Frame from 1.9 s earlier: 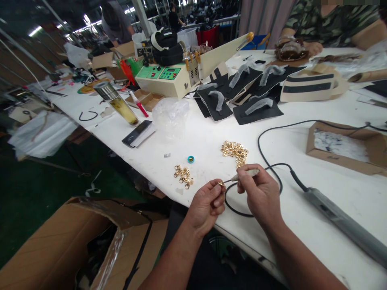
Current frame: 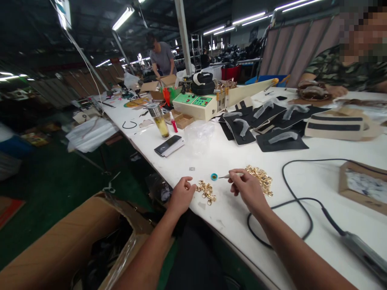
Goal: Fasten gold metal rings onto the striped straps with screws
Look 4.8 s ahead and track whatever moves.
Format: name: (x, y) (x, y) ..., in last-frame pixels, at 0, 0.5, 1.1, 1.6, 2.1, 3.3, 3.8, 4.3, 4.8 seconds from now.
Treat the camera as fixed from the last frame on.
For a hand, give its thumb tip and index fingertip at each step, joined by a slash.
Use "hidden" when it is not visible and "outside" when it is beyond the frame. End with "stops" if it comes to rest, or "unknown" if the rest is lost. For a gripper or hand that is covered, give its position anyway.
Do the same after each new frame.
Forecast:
small pointed hand tool: (232, 176) (225, 176) (242, 178) (283, 205) (280, 206) (279, 207) (279, 209) (276, 212) (276, 212)
gold metal ring: hidden (206, 210) (224, 218) (250, 214) (248, 214) (253, 210) stops
left hand: (195, 186)/(194, 181) (210, 208)/(210, 206) (236, 220)/(233, 213) (262, 217)/(255, 215) (259, 219)/(252, 207) (253, 206)/(251, 206) (257, 211)/(254, 207) (258, 210)/(245, 195) (258, 211)/(247, 196)
right hand: (231, 173)/(230, 176) (219, 175)/(220, 176) (243, 176)/(243, 175) (286, 205)/(280, 200) (282, 204)/(278, 202) (282, 203)/(278, 203) (279, 208)/(276, 206) (275, 209)/(273, 209) (273, 209)/(272, 209)

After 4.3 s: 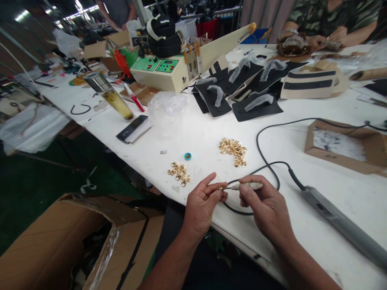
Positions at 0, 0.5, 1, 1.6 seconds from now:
small pointed hand tool: (243, 187) (243, 187) (234, 191) (228, 194)
gold metal ring: (221, 189) (221, 190) (212, 192) (168, 192)
left hand: (225, 189)/(216, 174) (225, 190)/(217, 174) (212, 193)/(207, 179) (171, 194)/(170, 185)
right hand: (242, 185)/(241, 184) (240, 186)/(240, 185) (232, 191)/(234, 194) (224, 202)/(228, 194)

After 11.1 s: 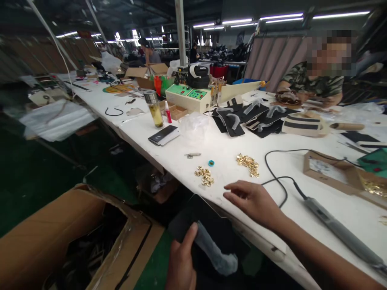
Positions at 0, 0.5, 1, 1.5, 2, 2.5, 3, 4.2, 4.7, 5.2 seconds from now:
black and beige striped panel with handle: (207, 240) (208, 243) (211, 241) (212, 242) (222, 251) (267, 263) (290, 281) (303, 286) outside (310, 272)
gold metal ring: hidden hidden (214, 184) (216, 185) (225, 214) (244, 237) (253, 241) hidden hidden hidden
left hand: (196, 224)/(194, 218) (197, 225)/(196, 218) (202, 224)/(200, 219) (202, 224)/(200, 216) (214, 229)/(211, 223) (237, 245)/(240, 238) (249, 256)/(256, 242) (260, 275)/(253, 235) (276, 238)/(276, 230) (296, 236)/(285, 222)
right hand: (226, 198)/(224, 195) (215, 180)/(212, 180) (217, 186)/(214, 185) (218, 188)/(216, 187) (228, 219)/(229, 220) (249, 244)/(249, 248) (257, 247)/(255, 253) (253, 274)/(255, 249) (296, 248)/(281, 246) (298, 238)/(288, 249)

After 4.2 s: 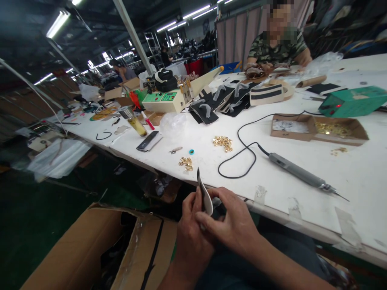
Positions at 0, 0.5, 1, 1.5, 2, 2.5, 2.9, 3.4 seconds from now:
black and beige striped panel with handle: (205, 200) (220, 217) (223, 208) (241, 215) stops
left hand: (214, 215)/(202, 190) (226, 188)/(229, 184) (242, 183)/(241, 178) (249, 184)/(249, 176) (247, 185)/(248, 178) (247, 185)/(250, 177) (246, 184)/(248, 170) (250, 188)/(251, 184)
right hand: (202, 213)/(204, 198) (239, 190)/(234, 194) (247, 185)/(243, 196) (256, 185)/(259, 192) (257, 186)/(257, 188) stops

